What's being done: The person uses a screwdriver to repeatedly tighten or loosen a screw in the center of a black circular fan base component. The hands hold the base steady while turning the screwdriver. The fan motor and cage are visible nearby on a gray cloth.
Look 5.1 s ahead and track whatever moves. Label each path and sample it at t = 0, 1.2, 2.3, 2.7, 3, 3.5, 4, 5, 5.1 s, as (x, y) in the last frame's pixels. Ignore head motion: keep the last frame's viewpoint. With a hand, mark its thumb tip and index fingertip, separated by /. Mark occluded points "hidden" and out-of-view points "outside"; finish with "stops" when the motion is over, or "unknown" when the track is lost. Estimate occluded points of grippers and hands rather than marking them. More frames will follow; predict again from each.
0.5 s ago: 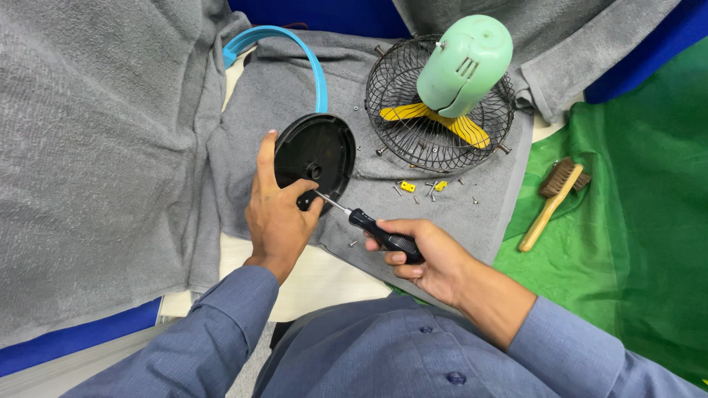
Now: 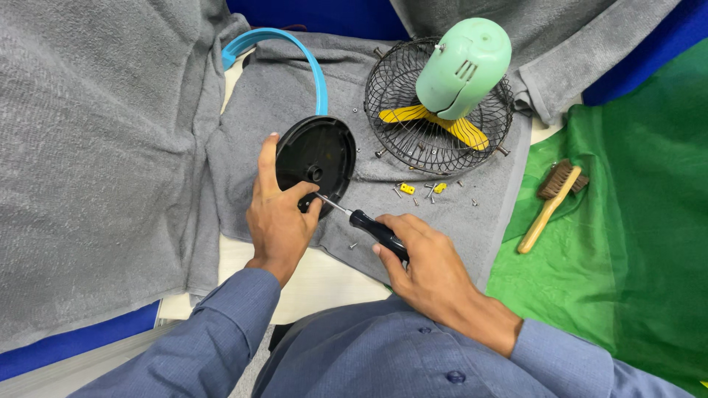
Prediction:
left hand: (318, 204)/(316, 194) (321, 205)/(316, 194) (302, 191)/(286, 165) (300, 195)/(286, 171) (303, 198)/(291, 166) (303, 201)/(292, 168) (302, 200)/(290, 168) (302, 198)/(290, 185) (302, 198)/(291, 185)
right hand: (377, 248)/(378, 220) (380, 247)/(381, 218) (381, 246)/(388, 224) (386, 230)/(380, 244) (388, 254)/(397, 226) (383, 231)/(380, 248) (389, 258)/(400, 231) (388, 248)/(390, 220) (387, 245)/(389, 216)

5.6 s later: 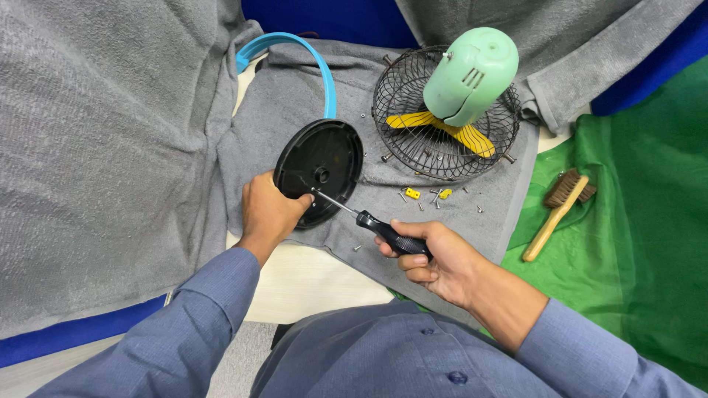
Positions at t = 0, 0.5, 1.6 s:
right hand: (393, 222)/(383, 240) (384, 244)/(386, 218) (387, 241)/(389, 227)

